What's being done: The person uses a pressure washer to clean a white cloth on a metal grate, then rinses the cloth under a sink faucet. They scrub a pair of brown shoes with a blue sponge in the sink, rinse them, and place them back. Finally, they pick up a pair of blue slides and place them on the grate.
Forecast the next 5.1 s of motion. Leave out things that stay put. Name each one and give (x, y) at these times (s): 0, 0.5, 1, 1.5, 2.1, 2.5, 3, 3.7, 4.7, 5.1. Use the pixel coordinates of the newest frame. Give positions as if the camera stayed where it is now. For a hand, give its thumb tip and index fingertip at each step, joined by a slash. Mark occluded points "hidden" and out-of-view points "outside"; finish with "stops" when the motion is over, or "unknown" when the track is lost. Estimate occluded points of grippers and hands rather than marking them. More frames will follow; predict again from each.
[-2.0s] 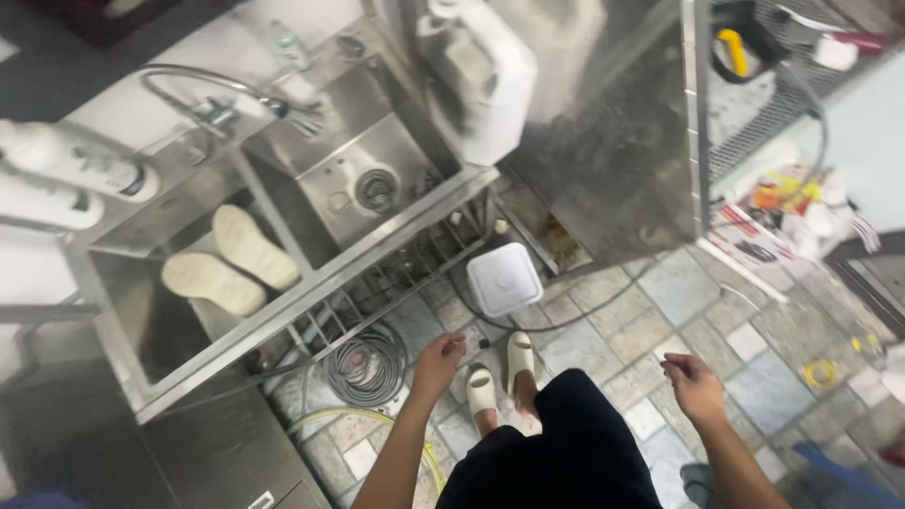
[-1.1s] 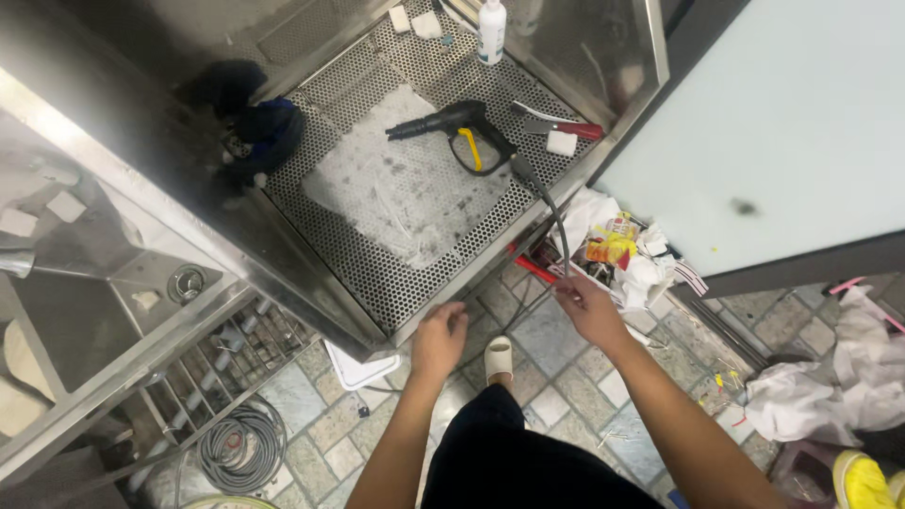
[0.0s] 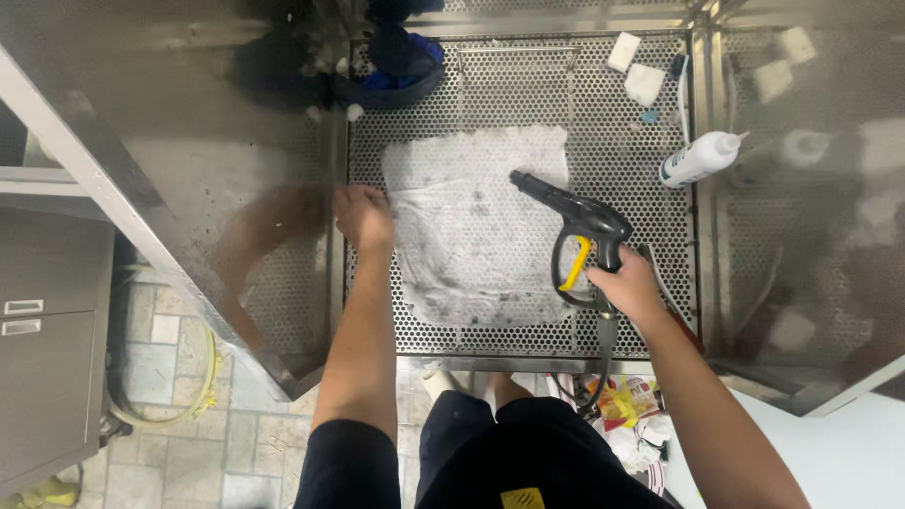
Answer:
black pressure washer gun with yellow trigger: (587, 219) (634, 252) (579, 255) (559, 236) (551, 223) (509, 211) (512, 200) (651, 231) (690, 202) (690, 202)
stained white cloth: (477, 226) (477, 226) (477, 226) (477, 226) (477, 226) (477, 226) (477, 226) (477, 226) (507, 183) (512, 243)
left hand: (379, 197)/(376, 196) (518, 282)/(517, 241) (540, 270)/(522, 222) (545, 271)/(530, 223) (544, 270)/(529, 223) (534, 269)/(527, 231) (529, 253)/(521, 220) (459, 274)/(437, 266) (425, 260)/(427, 246) (365, 225)/(358, 217)
right hand: (591, 271)/(598, 257) (654, 305)/(610, 298) (574, 292)/(577, 314) (558, 273)/(563, 295) (550, 265)/(556, 285) (516, 258)/(522, 272) (532, 255)/(525, 262) (649, 265)/(665, 271) (622, 262)/(623, 256) (673, 234)/(690, 210)

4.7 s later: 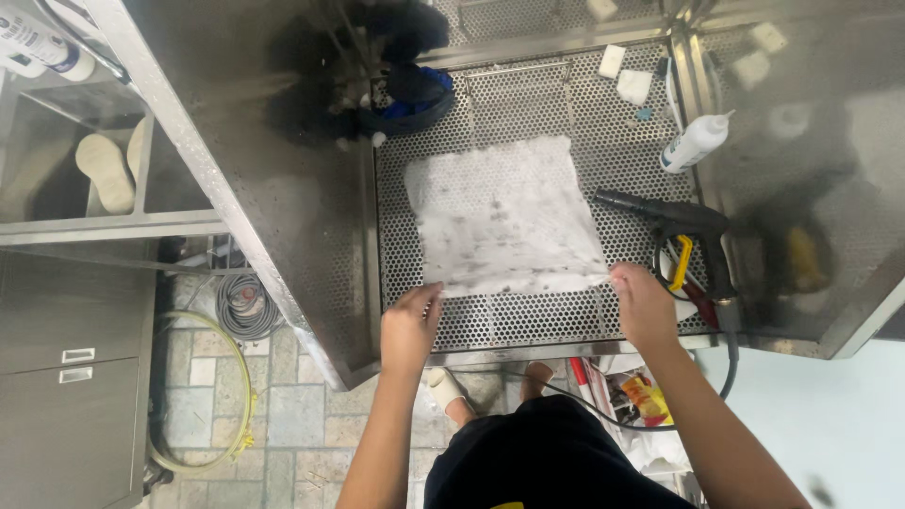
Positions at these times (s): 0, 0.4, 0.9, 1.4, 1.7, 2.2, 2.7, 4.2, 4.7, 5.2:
stained white cloth: (505, 219) (524, 268) (494, 262) (475, 252) (475, 252) (463, 232) (457, 280) stops
left hand: (438, 296)/(438, 283) (394, 265)/(387, 259) (398, 186)/(377, 170) (434, 217)/(443, 199) (462, 172)/(467, 173) (506, 152)/(509, 145) (458, 147)/(455, 137) (426, 222)/(410, 198) (397, 280)/(378, 270) (510, 292)/(513, 283)
right hand: (616, 280)/(616, 274) (660, 247)/(670, 224) (580, 177)/(596, 143) (560, 297)/(567, 277) (541, 320)/(549, 315) (522, 305)/(526, 296) (536, 326)/(539, 316) (516, 373)/(516, 329) (567, 366)/(571, 338) (606, 302)/(615, 276)

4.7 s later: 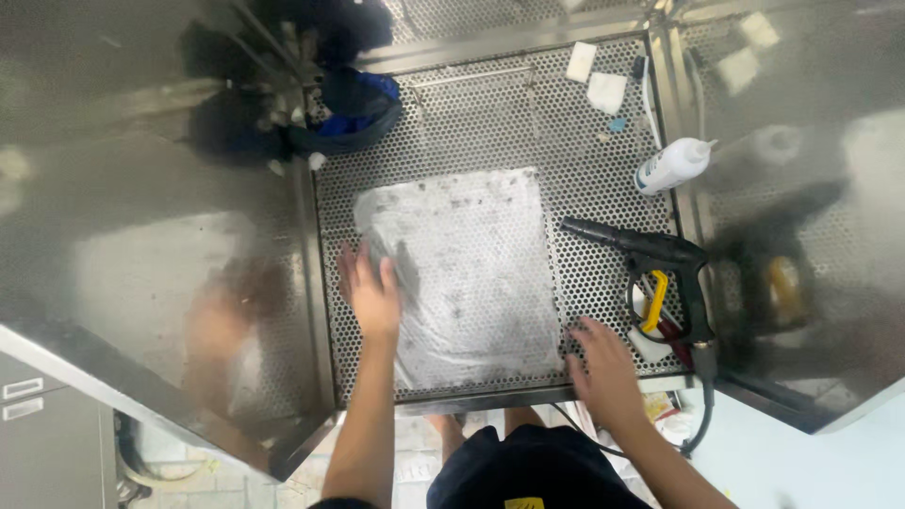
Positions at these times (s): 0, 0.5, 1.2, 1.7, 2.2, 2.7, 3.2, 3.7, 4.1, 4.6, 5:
black pressure washer gun with yellow trigger: (659, 252) (659, 252) (659, 252) (675, 256) (667, 274) (380, 383) (312, 374) (305, 323) (308, 289) (384, 256) (417, 228)
left hand: (388, 260)/(367, 247) (513, 277)/(516, 267) (496, 269)/(490, 261) (355, 292)/(356, 290) (397, 350)/(393, 320) (400, 325)/(400, 301) (395, 317)/(400, 291) (396, 319)/(404, 289) (395, 324)/(405, 294) (397, 327)/(409, 296) (403, 326)/(412, 294)
right hand: (570, 361)/(576, 332) (618, 296)/(630, 269) (528, 327)/(543, 281) (660, 288)/(706, 270) (644, 314)/(651, 297) (401, 387)/(419, 400) (344, 369)/(373, 388) (341, 320)/(367, 344) (339, 284)/(367, 316) (395, 253)/(412, 275) (421, 225)/(433, 246)

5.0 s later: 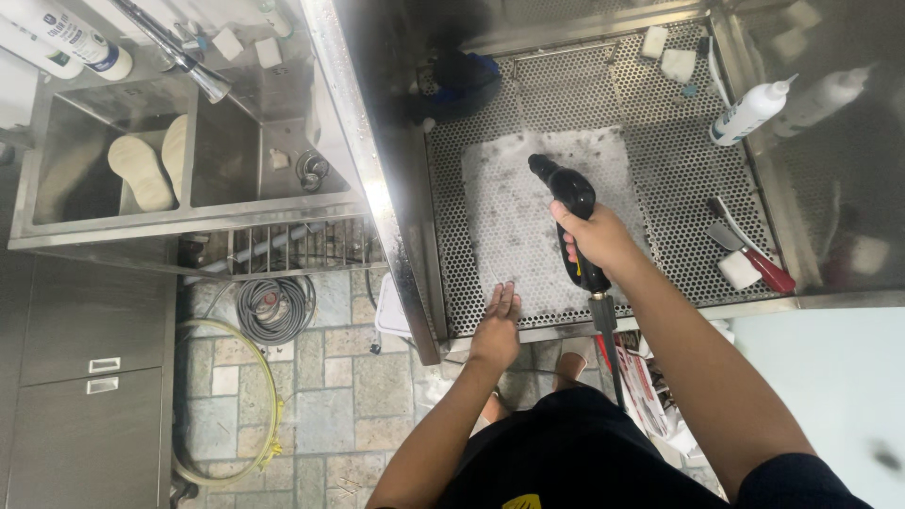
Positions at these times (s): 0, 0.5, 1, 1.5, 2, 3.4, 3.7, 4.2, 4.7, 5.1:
black pressure washer gun with yellow trigger: (571, 194) (608, 239) (605, 231) (595, 219) (591, 208) (608, 221) (611, 225) (625, 231) (618, 225) (615, 227)
left hand: (510, 324)/(515, 294) (570, 267)/(560, 226) (579, 271)/(560, 231) (573, 259)/(562, 222) (573, 264)/(563, 225) (574, 263)/(562, 225) (573, 264)/(561, 225) (600, 271)/(593, 240) (602, 273)/(592, 248) (602, 276)/(593, 250)
right hand: (553, 206)/(560, 227) (605, 276)/(592, 263) (596, 257)/(592, 260) (584, 241)/(585, 250) (582, 232)/(588, 246) (598, 241)/(600, 252) (600, 245)/(601, 257) (613, 252)/(613, 264) (609, 247)/(610, 257) (607, 247)/(612, 261)

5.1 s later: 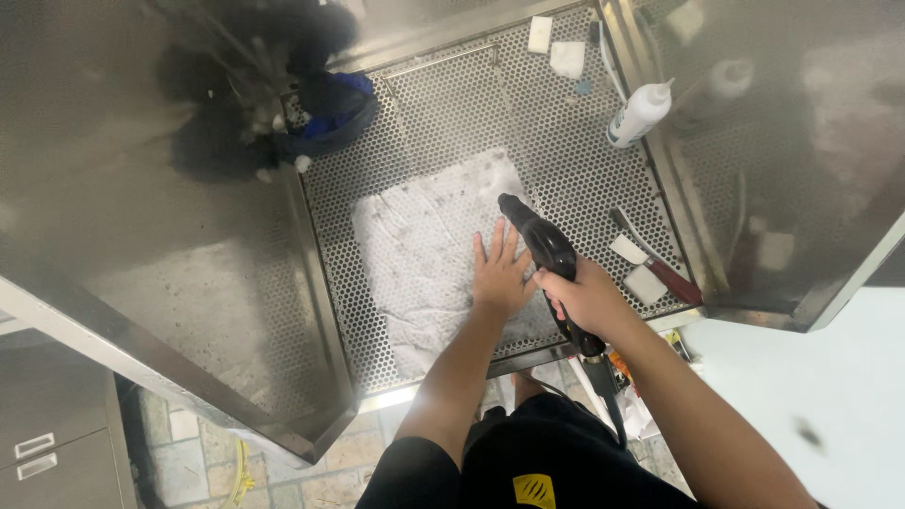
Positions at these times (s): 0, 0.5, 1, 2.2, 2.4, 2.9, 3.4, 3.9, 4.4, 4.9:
black pressure washer gun with yellow trigger: (549, 247) (552, 234) (555, 229) (522, 261) (513, 260) (586, 316) (596, 379) (549, 388) (532, 369) (520, 356)
left hand: (542, 275)/(532, 242) (540, 277)/(537, 239) (542, 276)/(538, 237) (538, 278)/(541, 229) (534, 291)/(542, 233) (520, 292)/(515, 264) (545, 353)/(552, 333) (479, 327)/(472, 301) (496, 347)/(484, 311) (497, 350)/(484, 309)
right hand: (540, 275)/(546, 289) (540, 263)/(542, 272) (543, 254)/(542, 261) (513, 292)/(517, 300) (506, 296)/(508, 301) (579, 350)/(572, 341) (586, 418)/(587, 411) (537, 427)/(546, 421) (518, 403)/(530, 406) (510, 392)/(523, 398)

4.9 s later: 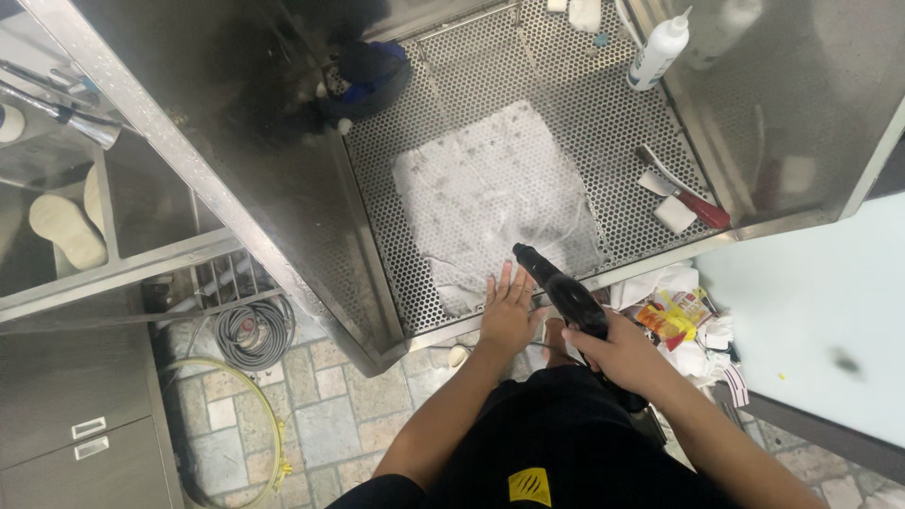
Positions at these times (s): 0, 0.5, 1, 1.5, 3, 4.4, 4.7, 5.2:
black pressure washer gun with yellow trigger: (571, 301) (574, 303) (567, 300) (539, 291) (524, 257) (529, 236) (520, 230) (504, 209)
left hand: (546, 312)/(528, 275) (551, 317)/(526, 273) (553, 313)/(526, 271) (545, 317)/(529, 265) (555, 331)/(529, 274) stops
right hand: (566, 336)/(580, 343) (568, 335)/(574, 339) (562, 333)/(571, 333) (539, 326)/(544, 326) (523, 291)/(533, 294) (534, 269)/(538, 270) (519, 261)/(528, 271) (500, 241)/(507, 249)

